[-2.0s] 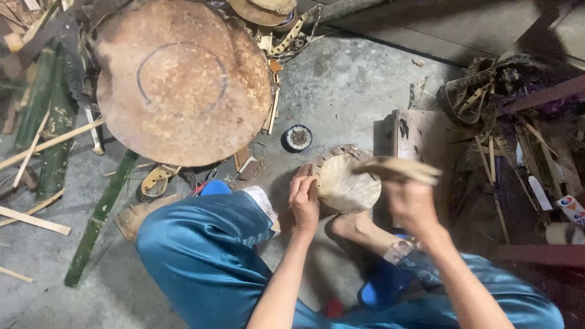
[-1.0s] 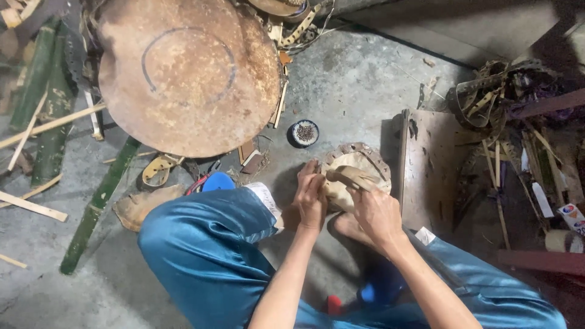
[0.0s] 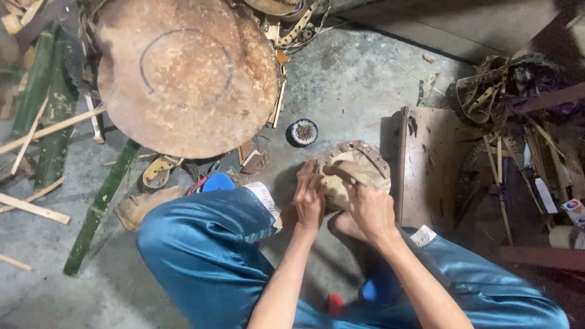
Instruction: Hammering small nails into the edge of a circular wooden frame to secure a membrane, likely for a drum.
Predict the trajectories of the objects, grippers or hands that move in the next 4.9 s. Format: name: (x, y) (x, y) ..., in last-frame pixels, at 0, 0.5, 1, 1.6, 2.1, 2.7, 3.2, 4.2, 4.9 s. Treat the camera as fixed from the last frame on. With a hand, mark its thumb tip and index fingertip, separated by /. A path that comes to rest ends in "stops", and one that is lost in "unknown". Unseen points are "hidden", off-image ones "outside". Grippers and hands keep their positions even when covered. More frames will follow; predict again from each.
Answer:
claw hammer: (355, 173) (366, 172) (349, 178) (366, 177) (368, 172) (362, 176) (362, 178) (358, 180) (364, 173)
right hand: (346, 184)/(357, 199) (357, 177)/(364, 192) (346, 192)/(353, 200) (347, 175)/(355, 185) (360, 182)/(365, 194) (357, 187)/(365, 196) (356, 188)/(366, 198) (355, 192)/(363, 204) (347, 184)/(356, 196)

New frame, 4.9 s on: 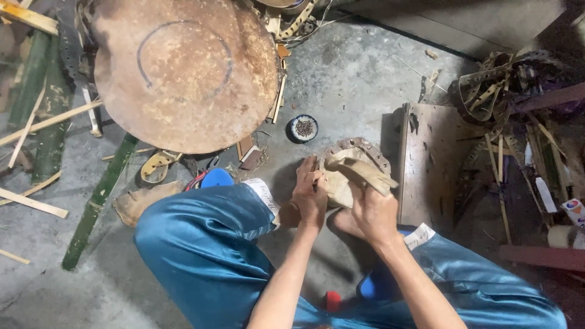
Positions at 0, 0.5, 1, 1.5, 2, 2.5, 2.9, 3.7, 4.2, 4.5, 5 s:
claw hammer: (364, 170) (352, 173) (363, 164) (362, 173) (362, 174) (362, 174) (362, 175) (357, 177) (354, 172) (348, 172) (359, 166)

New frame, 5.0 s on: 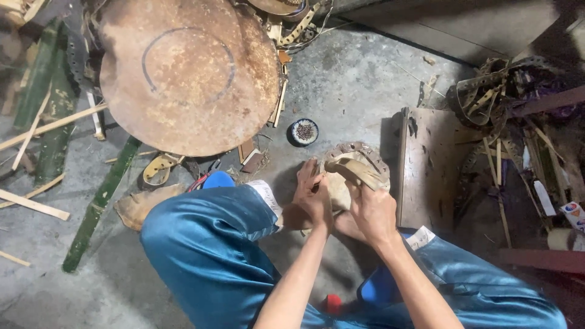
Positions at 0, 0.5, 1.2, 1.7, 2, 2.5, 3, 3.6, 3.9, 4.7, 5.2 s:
claw hammer: (358, 168) (353, 171) (359, 167) (361, 173) (361, 175) (361, 176) (360, 176) (360, 177) (359, 176) (358, 178) (349, 176)
left hand: (326, 174)/(323, 170) (323, 173)/(320, 167) (322, 174)/(320, 168) (323, 177)/(322, 172) (324, 174)/(318, 164) (325, 188)/(325, 181) (325, 187)/(317, 177) (328, 193)/(320, 180) (335, 198)/(324, 181) (332, 197)/(324, 181) (331, 194)/(323, 178)
right hand: (348, 176)/(356, 191) (347, 191)/(349, 191) (352, 185)/(359, 191) (353, 177)/(359, 186) (353, 180)/(358, 191) (354, 180)/(360, 190) (354, 185)/(360, 193) (352, 186)/(360, 193) (351, 187)/(359, 195) (348, 186)/(358, 198) (342, 186)/(352, 199)

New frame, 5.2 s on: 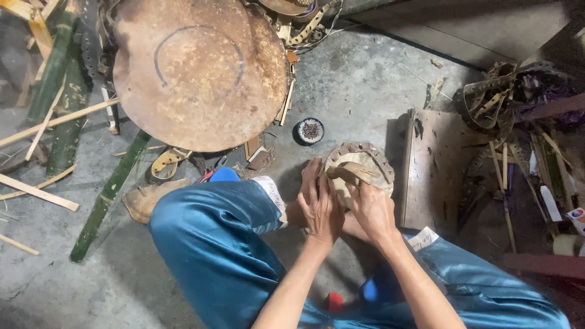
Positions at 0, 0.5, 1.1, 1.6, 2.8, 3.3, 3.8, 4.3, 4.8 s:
claw hammer: (355, 174) (371, 168) (370, 169) (370, 169) (362, 168) (358, 173) (370, 168) (357, 171) (353, 173)
left hand: (337, 191)/(329, 175) (336, 189)/(333, 176) (331, 176)/(326, 173) (327, 175)/(326, 169) (327, 173)/(327, 173) (326, 172)/(327, 174) (325, 175)/(325, 174) (327, 176)/(328, 174) (329, 173)/(330, 172)
right hand: (348, 184)/(357, 197) (362, 177)/(358, 191) (360, 178)/(355, 200) (358, 173)/(356, 190) (355, 172)/(359, 186) (349, 182)/(360, 197) (358, 170)/(367, 179) (346, 185)/(354, 192) (345, 184)/(353, 196)

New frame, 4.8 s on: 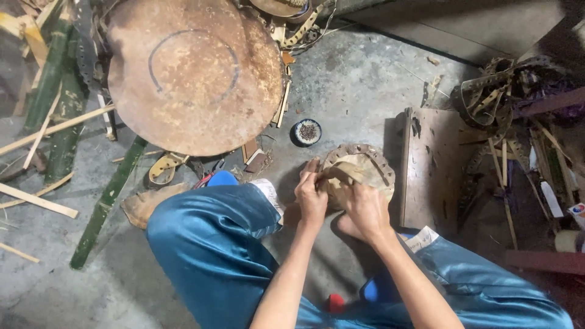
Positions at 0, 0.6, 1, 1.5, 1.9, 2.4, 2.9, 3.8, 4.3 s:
claw hammer: (349, 174) (356, 176) (347, 173) (355, 170) (372, 167) (371, 164) (368, 163) (368, 162) (363, 164)
right hand: (342, 186)/(350, 197) (355, 189)/(360, 199) (345, 187)/(353, 200) (352, 186)/(360, 194) (361, 172)/(365, 180) (360, 167)/(365, 176) (357, 165)/(362, 177) (355, 165)/(357, 175) (352, 166)/(359, 177)

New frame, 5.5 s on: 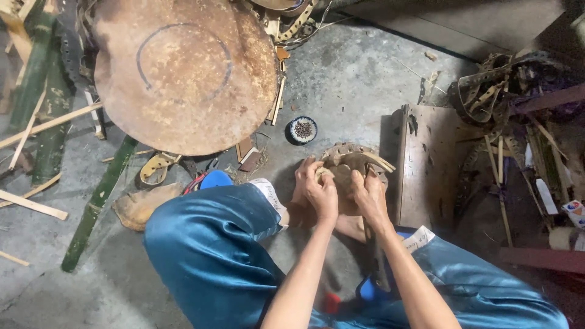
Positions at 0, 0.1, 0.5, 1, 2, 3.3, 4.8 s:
claw hammer: (365, 163) (365, 163) (361, 163) (358, 161) (359, 159) (399, 171) (385, 169)
right hand: (355, 172)/(355, 185) (355, 171)/(355, 184) (349, 169)/(351, 183) (342, 156)/(349, 158) (350, 169)/(358, 184) (398, 177)/(393, 180) (370, 170)/(370, 179)

